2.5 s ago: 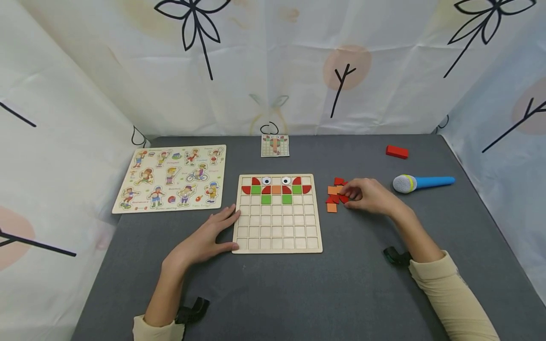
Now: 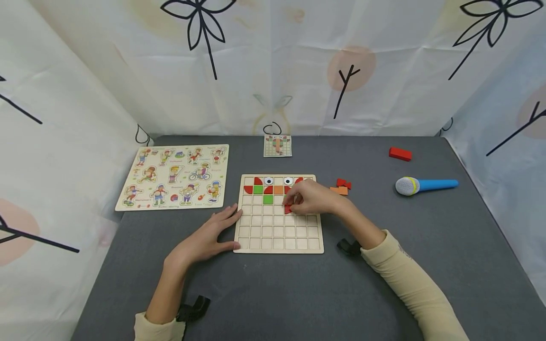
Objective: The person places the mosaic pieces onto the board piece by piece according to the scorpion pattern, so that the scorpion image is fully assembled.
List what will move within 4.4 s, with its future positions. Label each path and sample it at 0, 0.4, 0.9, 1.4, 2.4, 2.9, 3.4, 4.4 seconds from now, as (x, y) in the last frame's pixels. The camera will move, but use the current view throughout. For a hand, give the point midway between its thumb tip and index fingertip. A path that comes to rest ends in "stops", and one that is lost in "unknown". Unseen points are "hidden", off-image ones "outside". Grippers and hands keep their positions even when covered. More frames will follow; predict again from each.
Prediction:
red quarter-circle tile: (341, 182) (341, 182) (341, 182) (341, 182) (337, 176) (319, 182) (302, 190) (270, 207)
right hand: (288, 208) (289, 208) (309, 194) (339, 180) (335, 178) (318, 186) (299, 191) (267, 207)

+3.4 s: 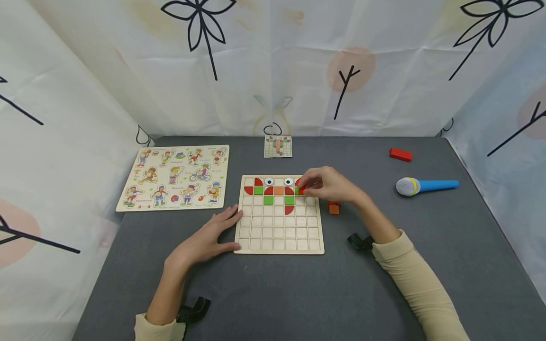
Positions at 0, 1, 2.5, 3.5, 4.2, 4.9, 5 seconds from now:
red quarter-circle tile: (302, 190) (270, 208) stops
orange square tile: (344, 191) (344, 191) (344, 191) (344, 191) (345, 191) (310, 194) (304, 195)
right hand: (300, 192) (267, 208) (268, 213) (335, 191) (343, 191) (308, 197) (301, 198)

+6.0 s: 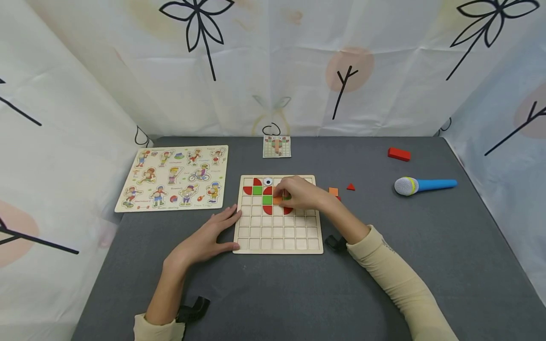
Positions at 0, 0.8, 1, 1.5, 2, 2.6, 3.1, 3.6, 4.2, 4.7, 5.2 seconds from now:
orange square tile: (334, 191) (334, 191) (334, 191) (334, 191) (333, 190) (325, 192) (294, 204) (278, 211) stops
right hand: (275, 202) (294, 197) (305, 195) (331, 191) (332, 191) (324, 193) (292, 207) (276, 212) (281, 211) (304, 210) (328, 213)

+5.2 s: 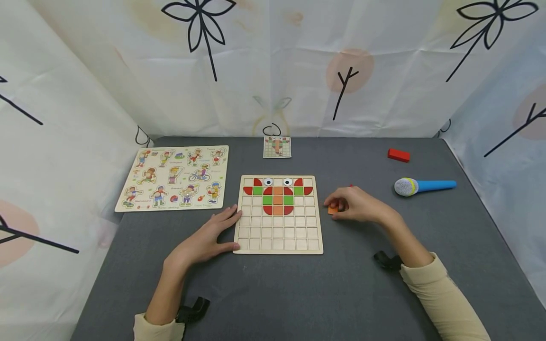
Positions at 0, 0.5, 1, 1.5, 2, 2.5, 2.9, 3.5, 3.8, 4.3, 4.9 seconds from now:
orange square tile: (333, 210) (333, 210) (333, 211) (317, 211) (290, 218) (278, 220) stops
right hand: (329, 213) (332, 212) (332, 213) (315, 216) (288, 222) (277, 224) (276, 224) (294, 216) (314, 209) (334, 203) (335, 204)

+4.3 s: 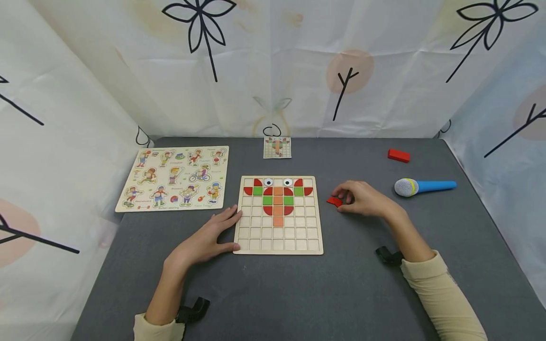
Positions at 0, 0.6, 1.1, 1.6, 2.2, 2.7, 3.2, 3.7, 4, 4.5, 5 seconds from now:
red quarter-circle tile: (338, 203) (337, 202) (322, 208) (298, 223) (280, 233) stops
right hand: (335, 203) (335, 204) (320, 212) (296, 226) (278, 236) (277, 236) (288, 225) (316, 207) (329, 202) stops

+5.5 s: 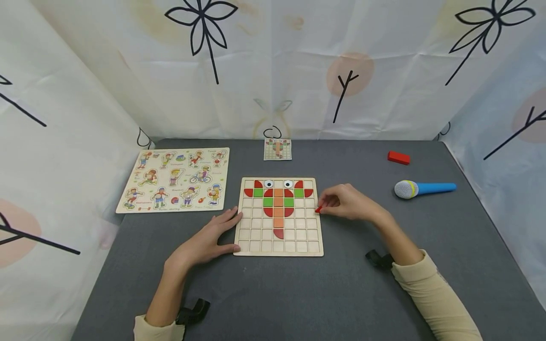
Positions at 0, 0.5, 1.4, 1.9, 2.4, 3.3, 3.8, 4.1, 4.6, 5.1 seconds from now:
red triangle tile: (318, 209) (291, 231) (290, 236) (290, 236) (290, 236) (290, 236) (290, 236) (290, 236) hidden hidden
red triangle tile: (351, 190) (351, 190) (351, 190) (351, 190) (351, 190) (342, 199) (306, 232) (299, 240) (293, 244) (289, 247)
right hand: (319, 212) (292, 232) (300, 225) (335, 202) (350, 193) (340, 204) (303, 235) (296, 244) (290, 248) (286, 250)

